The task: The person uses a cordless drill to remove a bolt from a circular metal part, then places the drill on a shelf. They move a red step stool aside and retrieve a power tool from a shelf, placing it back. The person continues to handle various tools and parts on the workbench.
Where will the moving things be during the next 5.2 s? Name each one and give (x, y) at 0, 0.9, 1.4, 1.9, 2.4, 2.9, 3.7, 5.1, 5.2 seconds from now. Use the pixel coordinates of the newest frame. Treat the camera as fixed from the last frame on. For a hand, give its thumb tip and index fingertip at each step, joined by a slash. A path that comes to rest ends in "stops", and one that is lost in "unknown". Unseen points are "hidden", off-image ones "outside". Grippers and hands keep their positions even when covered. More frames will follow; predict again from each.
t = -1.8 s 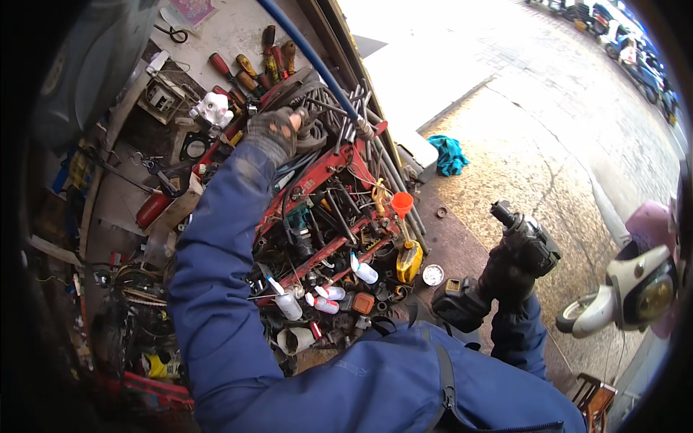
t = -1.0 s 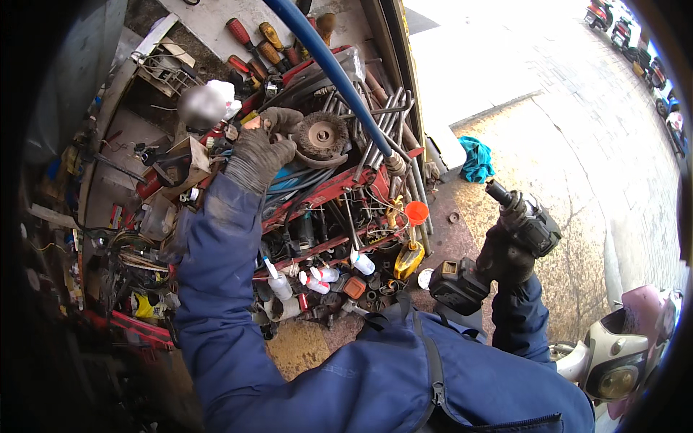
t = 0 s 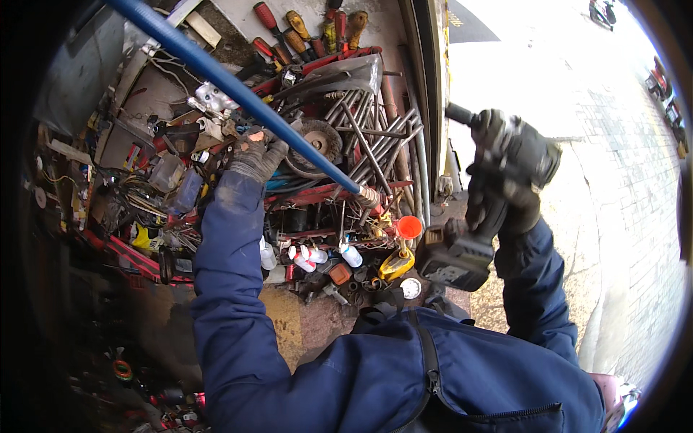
cordless impact drill: (502, 179) (308, 72) (309, 86) stops
angle grinder with wire brush wheel: (306, 154) (306, 154) (306, 154) (306, 154) (274, 171) (265, 168) (259, 177) (268, 165) (268, 165)
left hand: (284, 143)/(279, 138) (286, 160)/(275, 151) (275, 171)/(270, 154) (269, 173)/(259, 150) (255, 193)/(247, 158) (249, 183)/(248, 162) (237, 167)/(257, 137) (237, 134)/(246, 116) (238, 144)/(242, 122)
right hand: (510, 184)/(473, 170) (301, 40)/(294, 44) (312, 109)/(309, 99) (313, 151)/(304, 144) (308, 135)/(307, 139) (320, 122)/(316, 129) (304, 204)/(293, 164) (312, 207)/(304, 172) (293, 196)/(289, 171)

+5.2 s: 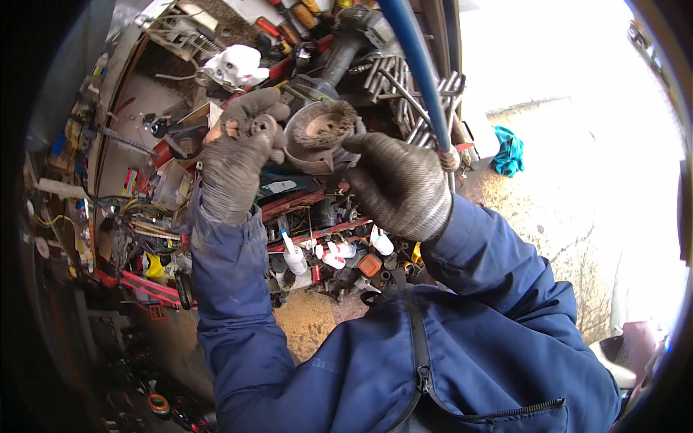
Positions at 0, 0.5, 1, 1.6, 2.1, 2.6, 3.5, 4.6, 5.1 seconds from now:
angle grinder with wire brush wheel: (305, 146) (305, 146) (312, 156) (305, 154) (315, 156) (307, 163) (317, 156) stops
round metal flange nut: (263, 127) (297, 83) (348, 127) (351, 137) (341, 112) (340, 119) (337, 130) stops
left hand: (269, 123)/(268, 98) (248, 119)/(236, 83) (314, 198)/(283, 142) (322, 206)/(298, 125) (323, 209)/(291, 133) (320, 197)/(292, 131) (322, 193)/(292, 130) stops
right hand: (356, 173)/(347, 143) (301, 92)/(319, 100) (360, 138)/(352, 122) (368, 141)/(352, 125) (356, 122)/(347, 108) (330, 143)/(317, 133) (356, 128)/(326, 121) (350, 127)/(327, 121) (347, 129)/(323, 117)

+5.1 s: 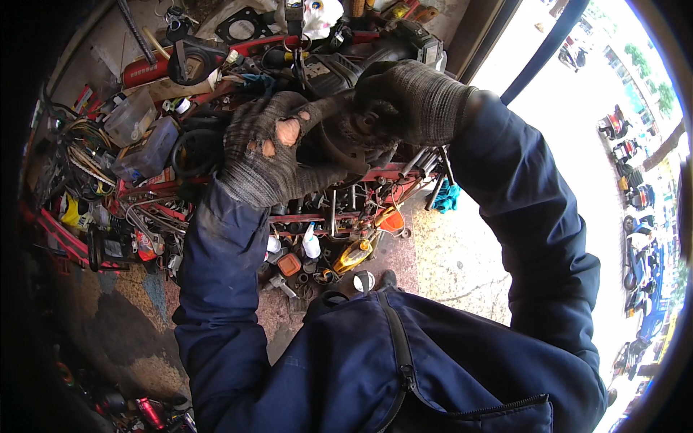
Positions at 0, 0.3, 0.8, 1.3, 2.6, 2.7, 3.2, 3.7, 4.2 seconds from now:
left hand: (340, 177)/(335, 104) (341, 178)/(333, 105) (341, 179)/(333, 107) (333, 179)/(325, 106) (330, 177)/(329, 106) (329, 176)/(326, 106) (337, 181)/(324, 114) (332, 182)/(328, 112) (360, 167)/(348, 101)

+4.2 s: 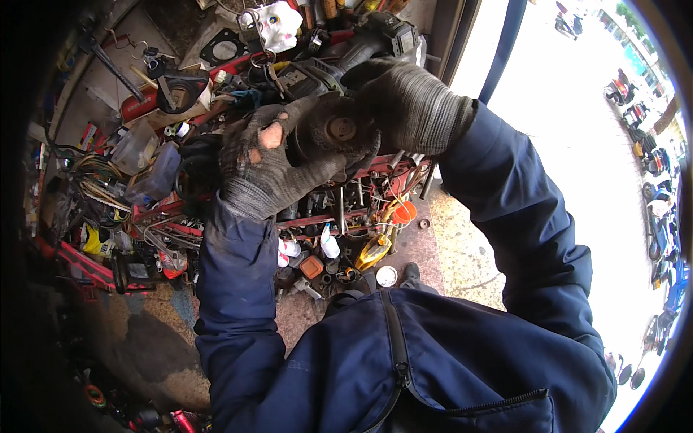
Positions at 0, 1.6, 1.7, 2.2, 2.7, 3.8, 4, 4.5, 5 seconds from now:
left hand: (340, 165)/(320, 103) (347, 159)/(327, 104) (345, 158)/(327, 104) (358, 159)/(334, 108) (353, 163)/(328, 109) (358, 156)/(321, 98) (360, 156)/(320, 106) (351, 158)/(322, 103) (347, 174)/(315, 101)
right hand: (362, 133)/(342, 107) (360, 160)/(334, 114) (363, 146)/(341, 101) (364, 153)/(329, 103) (365, 115)/(354, 102) (361, 125)/(344, 112) (359, 128)/(343, 117) (359, 132)/(340, 120) (367, 149)/(318, 108)

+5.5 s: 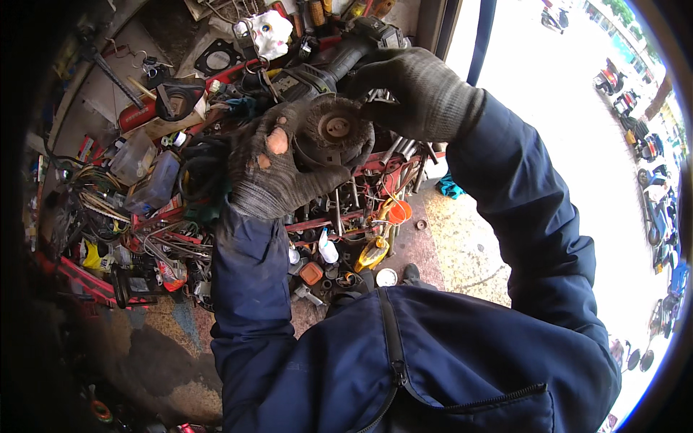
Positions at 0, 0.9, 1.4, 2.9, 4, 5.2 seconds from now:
cordless impact drill: (344, 58) (346, 56) (351, 55) (414, 197) (422, 257) (381, 242)
angle grinder with wire brush wheel: (323, 136) (318, 140) (319, 134) (314, 133) (325, 140) (327, 156)
round metal flange nut: (338, 127) (338, 129) (338, 125) (327, 124) (342, 157) hidden
left hand: (339, 173)/(317, 107) (326, 184)/(301, 95) (322, 174)/(309, 114) (291, 169)/(320, 119) (298, 158)/(345, 102) (325, 186)/(369, 147)
right hand: (364, 110)/(349, 89) (365, 47)/(361, 45) (331, 57)/(331, 56) (440, 227)/(404, 201) (382, 281)/(388, 248) (351, 246)/(364, 217)

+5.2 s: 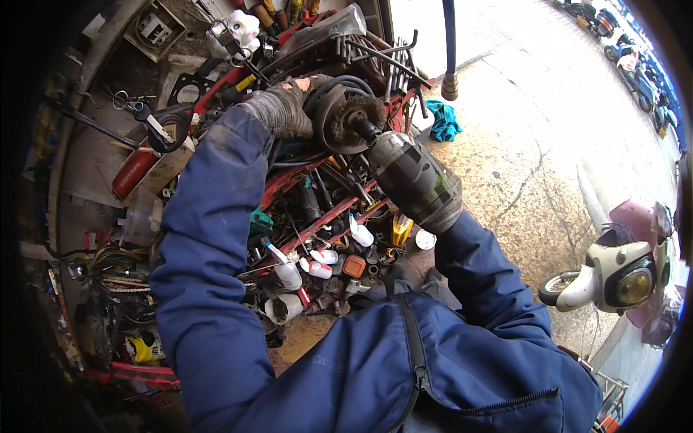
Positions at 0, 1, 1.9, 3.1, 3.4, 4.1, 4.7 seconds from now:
cordless impact drill: (414, 182) (422, 168) (420, 169) (421, 160) (421, 159) (414, 169) (414, 170)
left hand: (344, 146)/(366, 96) (350, 140)/(366, 97) (335, 110)/(341, 94) (341, 110)/(343, 93) (343, 109)/(346, 93) (339, 109)/(343, 93) (338, 109)/(340, 92)
right hand: (390, 194)/(390, 159) (425, 176)/(423, 139) (419, 183)/(421, 143) (428, 151)/(425, 128) (426, 154)/(423, 126) (419, 179)/(416, 136) (415, 184)/(415, 141)

